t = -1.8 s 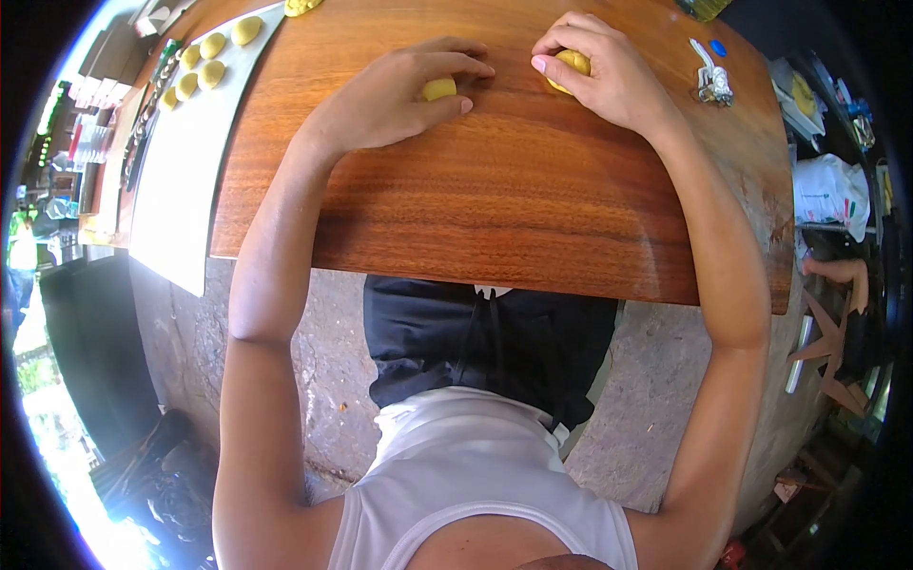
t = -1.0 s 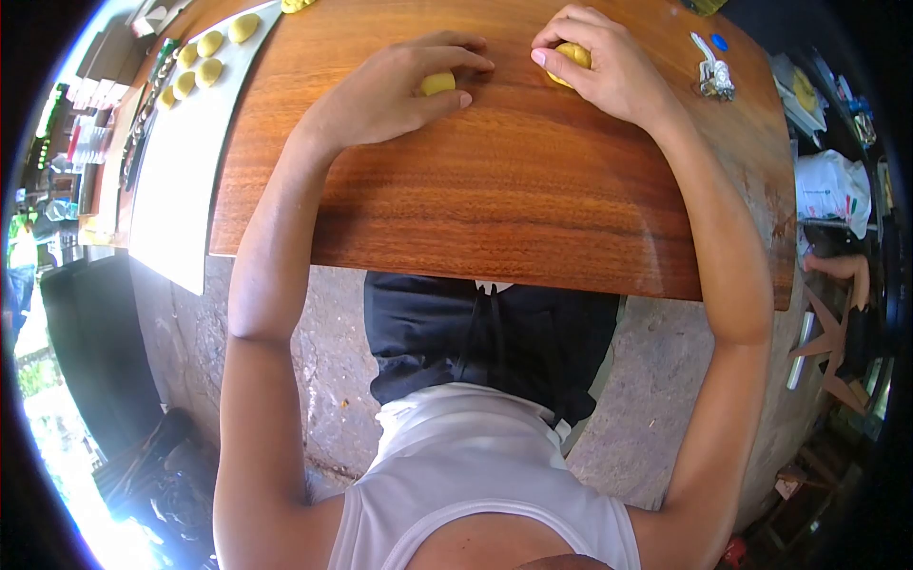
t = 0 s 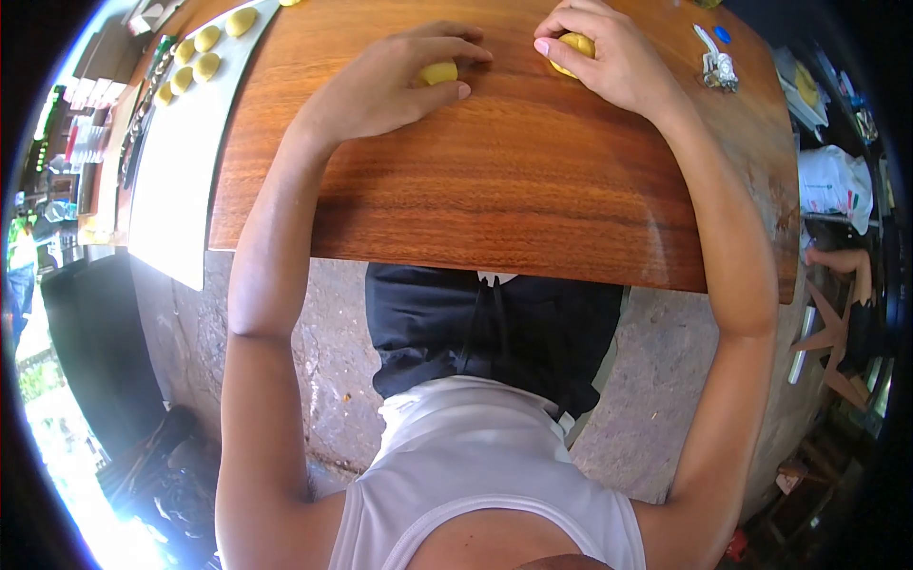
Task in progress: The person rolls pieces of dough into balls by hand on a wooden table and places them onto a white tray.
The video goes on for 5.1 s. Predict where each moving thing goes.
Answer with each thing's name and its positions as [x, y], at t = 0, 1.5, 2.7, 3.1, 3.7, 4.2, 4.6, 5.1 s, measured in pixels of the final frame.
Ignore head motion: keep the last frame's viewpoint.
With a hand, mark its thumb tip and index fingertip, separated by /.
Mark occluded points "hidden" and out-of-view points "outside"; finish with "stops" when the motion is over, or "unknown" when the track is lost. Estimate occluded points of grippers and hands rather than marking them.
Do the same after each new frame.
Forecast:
yellow dough ball: [438, 73] [438, 72] [438, 73] [437, 75] [444, 72] [465, 65] [481, 59] [465, 92]
left hand: [462, 86]/[482, 54] [463, 84]/[482, 54] [462, 86]/[482, 55] [461, 90]/[482, 56] [460, 83]/[483, 55] [490, 52]/[506, 36] [507, 64]/[504, 34] [489, 97]/[501, 48]

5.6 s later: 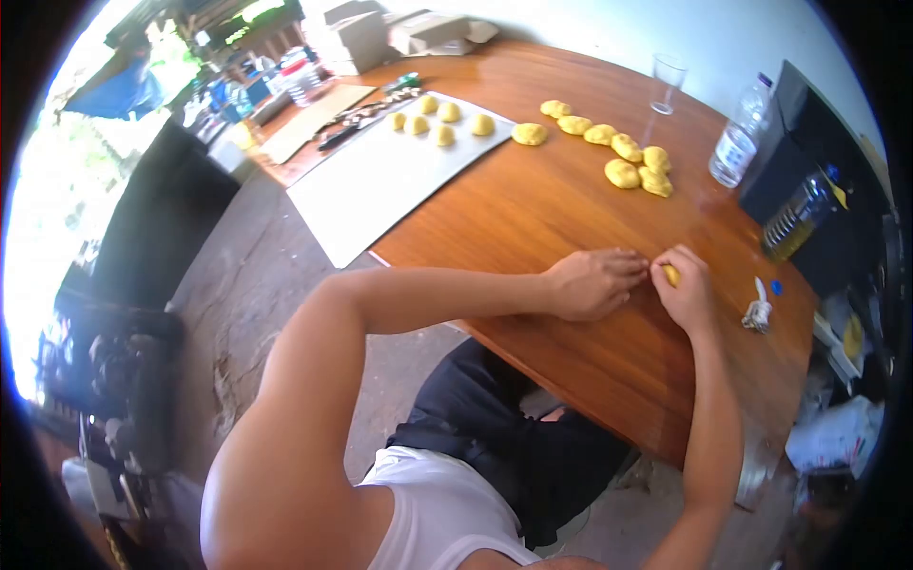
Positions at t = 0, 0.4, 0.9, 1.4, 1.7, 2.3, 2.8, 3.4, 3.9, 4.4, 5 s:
yellow dough ball: [601, 270] [607, 266] [615, 261] [587, 272] [595, 279] [612, 294] [613, 295] [606, 292] [600, 291] [577, 284] [617, 230]
left hand: [617, 289]/[634, 268] [636, 271]/[647, 244] [631, 266]/[642, 248] [599, 283]/[615, 261] [636, 285]/[650, 266] [620, 306]/[639, 287] [619, 302]/[628, 296] [620, 318]/[623, 310] [615, 300]/[614, 291] [593, 291]/[585, 279] [634, 231]/[619, 233]

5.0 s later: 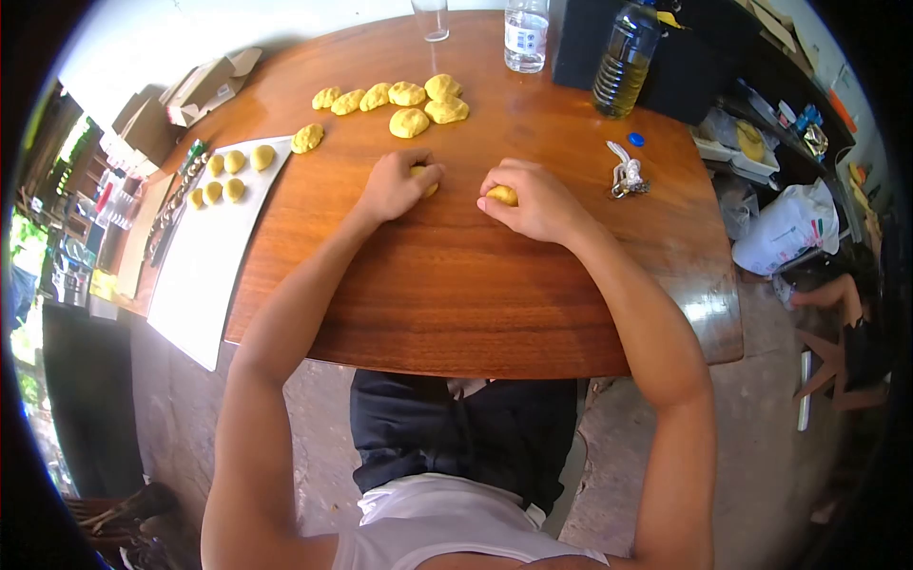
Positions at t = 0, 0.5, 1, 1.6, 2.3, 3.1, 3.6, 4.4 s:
left hand: [441, 172]/[430, 181] [443, 179]/[426, 187] [449, 206]/[433, 193] stops

